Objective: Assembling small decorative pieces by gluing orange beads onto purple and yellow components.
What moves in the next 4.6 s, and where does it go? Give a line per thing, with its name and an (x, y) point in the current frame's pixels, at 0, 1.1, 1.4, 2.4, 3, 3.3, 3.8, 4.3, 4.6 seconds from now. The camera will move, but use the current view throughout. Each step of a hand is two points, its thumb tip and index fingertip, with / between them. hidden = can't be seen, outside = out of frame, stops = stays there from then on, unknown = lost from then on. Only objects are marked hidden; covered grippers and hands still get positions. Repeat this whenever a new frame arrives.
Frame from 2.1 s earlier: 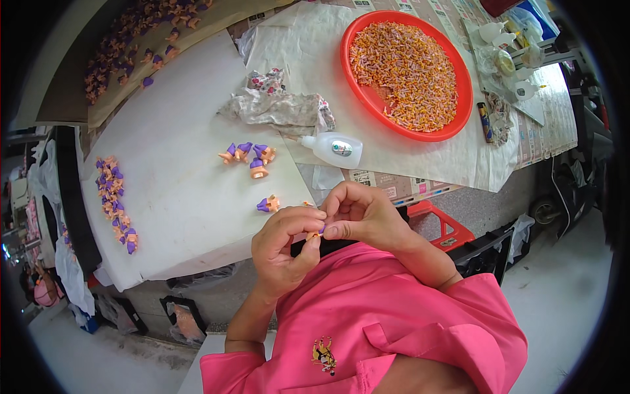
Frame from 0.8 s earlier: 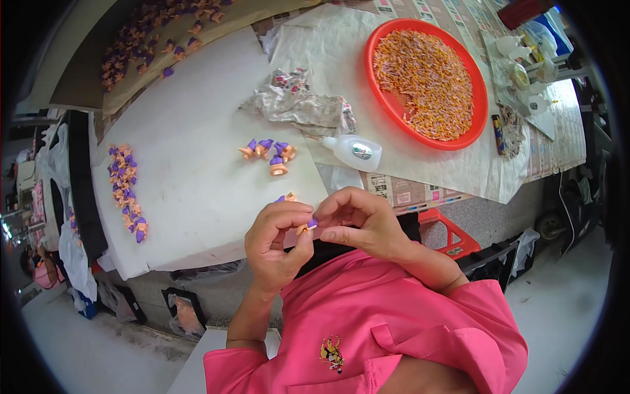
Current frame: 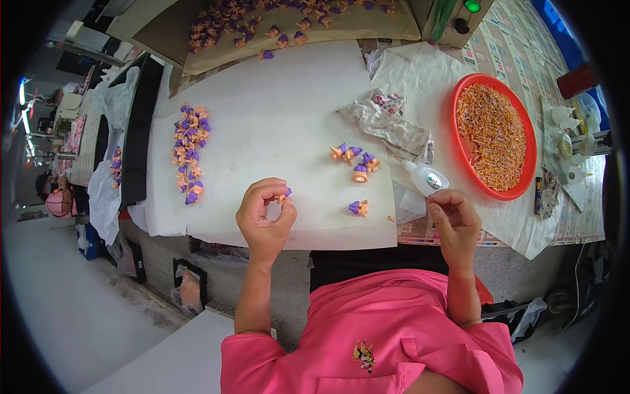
purple and peach figurine: (283, 195) (260, 178) (257, 178) (262, 181) stops
purple and peach figurine: (359, 208) (359, 208) (359, 208) (359, 217) (380, 216) (383, 217) (382, 219) stops
white plastic glue bottle: (426, 178) (426, 178) (428, 182) (454, 221) (468, 231) (467, 235) (460, 238) stops
left hand: (287, 202)/(283, 190) (277, 185)/(278, 169) (273, 196)/(270, 179) (409, 221)/(412, 210) (408, 225)/(410, 214) (419, 224)/(416, 211) (444, 220)/(439, 207) (448, 223)/(443, 211) (449, 223)/(445, 212)
right hand: (433, 207)/(436, 198) (462, 193)/(469, 182) (450, 190)/(459, 167) (486, 228)/(483, 212) (477, 245)/(484, 224) (477, 246)/(489, 226) (486, 240)/(500, 221) stops

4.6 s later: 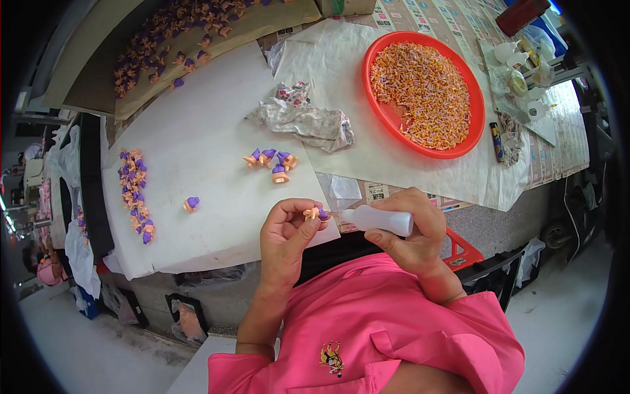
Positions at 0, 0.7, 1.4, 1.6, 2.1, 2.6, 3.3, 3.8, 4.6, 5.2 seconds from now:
purple and peach figurine: (316, 214) (318, 211) (312, 217) (300, 218) (285, 225) (312, 234) (316, 236) (324, 235) (347, 224) (360, 229)
white plastic glue bottle: (380, 220) (383, 219) (366, 155) (361, 151) (371, 144) stops
tiny orange bead piece: (322, 210) (322, 210) (322, 210) (322, 210) (324, 217) (326, 224) (332, 226) (336, 229) (339, 221) hidden
left hand: (315, 218)/(311, 204) (318, 216)/(312, 203) (311, 224)/(303, 208) (298, 223)/(292, 209) (283, 230)/(278, 216) (310, 237)/(306, 223) (316, 239)/(314, 222) (324, 236)/(322, 220) (345, 233)/(346, 214) (360, 236)/(362, 220)
right hand: (365, 236)/(381, 204) (368, 232)/(385, 202) (372, 164)/(385, 143) (370, 159)/(380, 138) (326, 222)/(325, 215) (332, 237)/(331, 227) (330, 234)/(326, 228) (337, 231)/(333, 229) (357, 228)/(361, 211) (372, 232)/(372, 212)

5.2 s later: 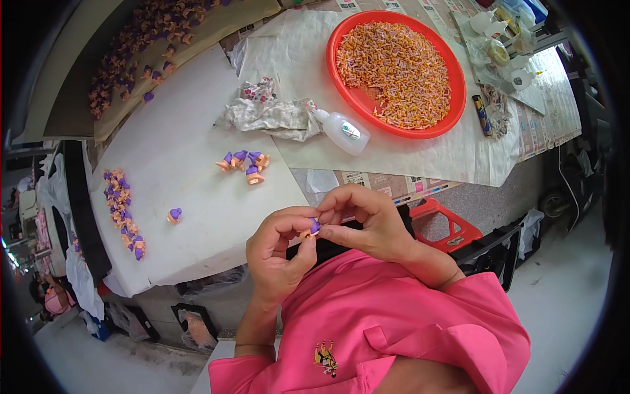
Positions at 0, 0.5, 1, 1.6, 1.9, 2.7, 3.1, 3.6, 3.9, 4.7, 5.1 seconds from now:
purple and peach figurine: (311, 230) (307, 225) (300, 227) (274, 219) (238, 227) (173, 235) (218, 233) (232, 239) (230, 240) (235, 230) (236, 225)
left hand: (312, 237)/(309, 220) (307, 229)/(305, 217) (301, 234)/(299, 218) (268, 220)/(274, 207) (230, 226)/(238, 216) (167, 238)/(170, 224) (211, 233)/(212, 222) (226, 236)/(228, 226) (224, 238)/(227, 228) (228, 232)/(229, 216) (232, 228)/(232, 216)
right hand: (325, 232)/(323, 209) (319, 225)/(318, 203) (313, 228)/(311, 205) (294, 226)/(289, 204) (288, 209)/(288, 190) (245, 204)/(228, 179) (229, 247)/(223, 220) (244, 248)/(234, 228) (241, 252)/(234, 230) (248, 240)/(245, 221) (247, 233)/(238, 217)

